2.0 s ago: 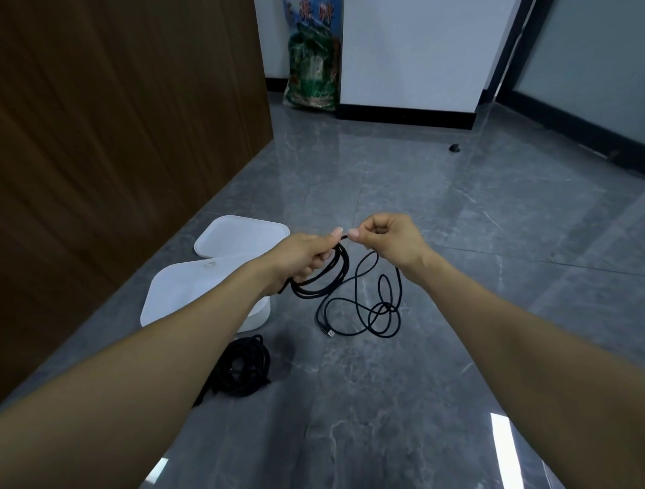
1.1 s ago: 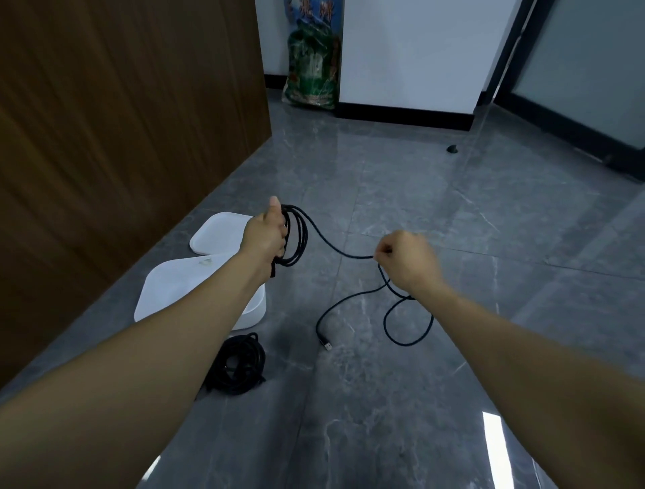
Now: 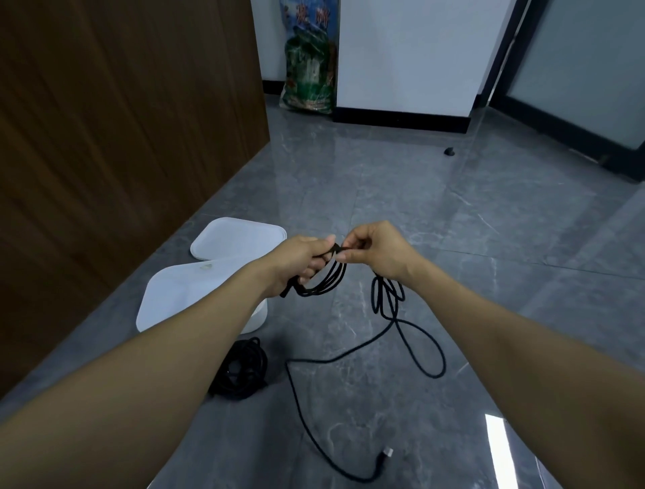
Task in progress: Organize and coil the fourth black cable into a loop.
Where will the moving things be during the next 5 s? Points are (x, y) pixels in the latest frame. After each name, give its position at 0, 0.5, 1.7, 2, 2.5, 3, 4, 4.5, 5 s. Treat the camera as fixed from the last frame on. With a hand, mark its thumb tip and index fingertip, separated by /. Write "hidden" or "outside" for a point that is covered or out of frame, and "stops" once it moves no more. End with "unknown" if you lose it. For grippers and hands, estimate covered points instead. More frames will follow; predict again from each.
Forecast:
thin black USB cable: (322, 274) (317, 256) (328, 251) (336, 267) (338, 269) (332, 267) (402, 216) (369, 253) (352, 250)
left hand: (335, 235)/(327, 256) (327, 225)/(316, 236) (343, 243)/(318, 255) (344, 246)/(327, 268) (339, 236)/(332, 256) (324, 228)/(329, 249) (318, 265)/(321, 277) (374, 224)/(369, 234) (347, 210)/(345, 233)
right hand: (334, 259)/(342, 257) (363, 266)/(367, 257) (348, 229)/(345, 236) (356, 225)/(359, 228) (344, 228)/(336, 233) (333, 244)/(334, 254) (427, 202)/(421, 222) (370, 225)/(374, 242) (354, 217)/(352, 234)

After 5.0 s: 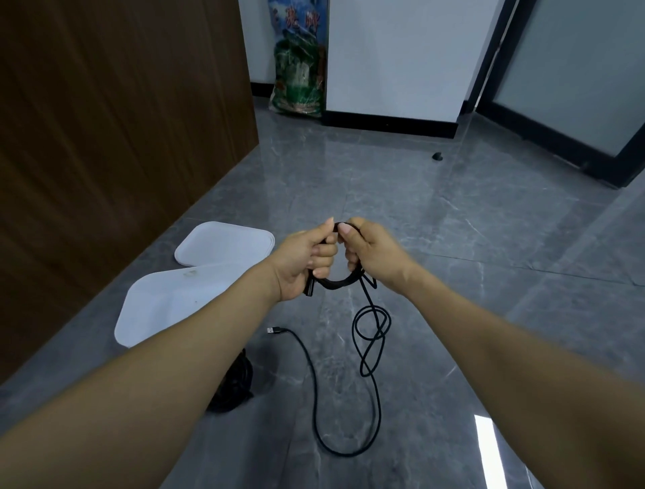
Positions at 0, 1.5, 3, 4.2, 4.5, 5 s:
thin black USB cable: (338, 258) (272, 235) (261, 249) (318, 279) (292, 263) (292, 261)
left hand: (333, 217)/(330, 241) (258, 204)/(270, 229) (254, 218)/(258, 238) (330, 244)/(324, 264) (305, 236)/(297, 254) (302, 231)/(298, 249)
right hand: (340, 224)/(337, 242) (338, 258)/(336, 263) (368, 245)/(361, 244) (324, 255)/(345, 254) (352, 243)/(356, 257) (332, 248)/(329, 249)

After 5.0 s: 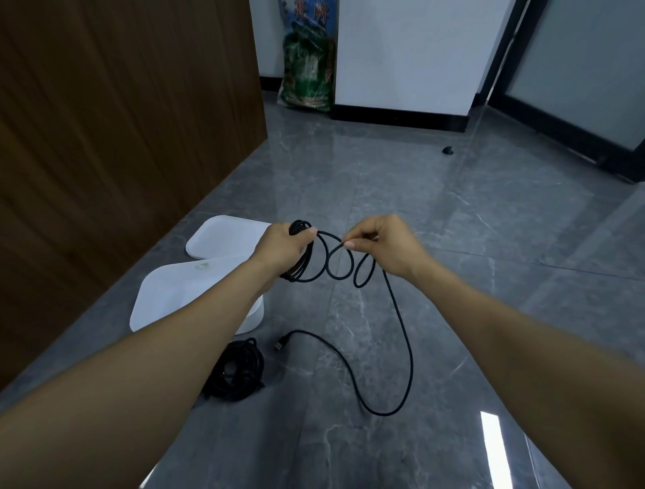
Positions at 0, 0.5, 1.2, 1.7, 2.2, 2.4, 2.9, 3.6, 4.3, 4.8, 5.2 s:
thin black USB cable: (304, 253) (330, 256) (333, 257) (339, 261) (309, 248) (293, 244) (329, 257) (326, 253) (290, 233) (327, 250) (312, 264)
left hand: (314, 224)/(310, 242) (329, 218)/(332, 233) (336, 240)/(326, 246) (342, 228)/(339, 249) (306, 216)/(294, 234) (287, 212)/(288, 226) (322, 221)/(329, 239) (320, 217)/(312, 236) (274, 205)/(279, 225) (324, 207)/(330, 230) (322, 240)/(306, 247)
right hand: (345, 241)/(341, 242) (327, 234)/(335, 236) (335, 260)/(337, 258) (350, 246)/(343, 254) (368, 231)/(371, 257) (385, 241)/(382, 255) (343, 229)/(343, 236) (352, 223)/(363, 237) (334, 246)/(336, 252) (319, 222)/(331, 227) (351, 224)/(359, 233)

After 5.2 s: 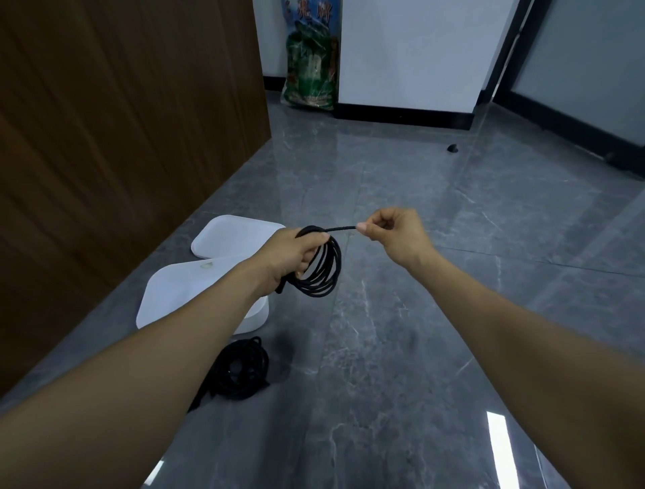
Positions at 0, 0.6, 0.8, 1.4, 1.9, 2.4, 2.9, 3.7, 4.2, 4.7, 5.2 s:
thin black USB cable: (316, 262) (298, 236) (313, 238) (336, 284) (343, 234) (342, 230) (303, 244) (321, 237) (327, 238) (306, 235) (293, 230)
left hand: (327, 238)/(311, 245) (296, 212)/(291, 226) (316, 221)/(314, 236) (363, 249)/(341, 263) (325, 224)/(317, 221) (332, 194)/(335, 223) (295, 197)/(299, 226) (298, 203)/(304, 218) (307, 195)/(309, 225) (287, 191)/(294, 224) (264, 200)/(276, 216)
right hand: (356, 223)/(364, 231) (351, 255)/(350, 262) (323, 261)/(326, 265) (337, 271)/(343, 264) (360, 233)/(358, 246) (353, 239)/(354, 244) (329, 219)/(335, 219) (316, 219)/(315, 229) (327, 246)/(329, 245) (325, 238)/(344, 242) (325, 214)/(333, 236)

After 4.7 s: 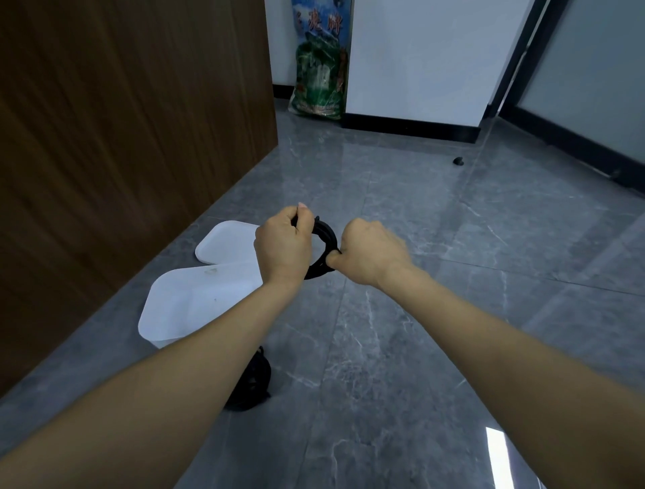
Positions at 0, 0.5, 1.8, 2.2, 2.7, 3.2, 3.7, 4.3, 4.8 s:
thin black USB cable: (315, 247) (302, 241) (327, 233) (315, 227) (310, 224) (320, 221) (328, 233) (333, 261) (323, 271)
left hand: (298, 202)/(304, 235) (274, 210)/(286, 226) (283, 197)/(305, 216) (269, 184)/(294, 208) (265, 189)/(295, 214) (273, 203)/(309, 227) (283, 209)/(313, 231) (323, 243)/(320, 253) (326, 277)/(315, 273)
right hand: (334, 250)/(354, 255) (335, 226)/(343, 248) (325, 239)/(327, 226) (328, 243)/(334, 259) (348, 241)/(351, 249) (335, 221)/(336, 230) (342, 228)/(340, 235) (345, 259)/(346, 266) (337, 267)/(335, 275)

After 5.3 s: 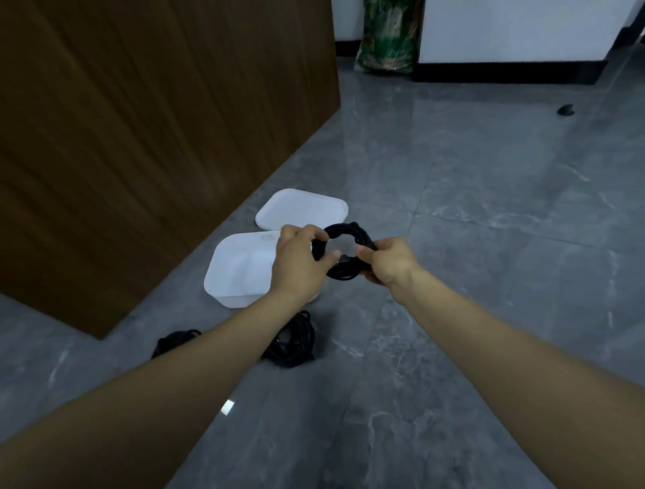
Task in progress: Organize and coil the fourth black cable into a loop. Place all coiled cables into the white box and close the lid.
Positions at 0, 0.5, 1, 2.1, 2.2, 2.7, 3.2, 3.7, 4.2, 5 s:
thin black USB cable: (344, 251) (344, 246) (330, 239) (249, 262) (247, 259) (241, 261) (234, 264) (234, 264) hidden hidden
bulky black cable coil: (175, 342) (175, 342) (175, 342) (175, 342) (175, 342) (175, 342) (161, 358) (158, 355) (174, 262) (231, 254)
left hand: (337, 247)/(324, 234) (345, 246)/(337, 253) (318, 242)/(316, 243) (205, 287)/(218, 265) (207, 287)/(218, 264) (196, 283)/(196, 269) (159, 349)/(149, 339) (161, 393)/(157, 365) (183, 291)/(172, 260) (232, 278)/(224, 250)
right hand: (357, 248)/(354, 256) (355, 243)/(354, 253) (339, 247)/(346, 248) (260, 267)/(258, 264) (258, 262)/(255, 262) (257, 268)/(250, 266) (194, 332)/(203, 332) (179, 356)/(192, 354) (206, 259)/(206, 260) (250, 255)/(257, 249)

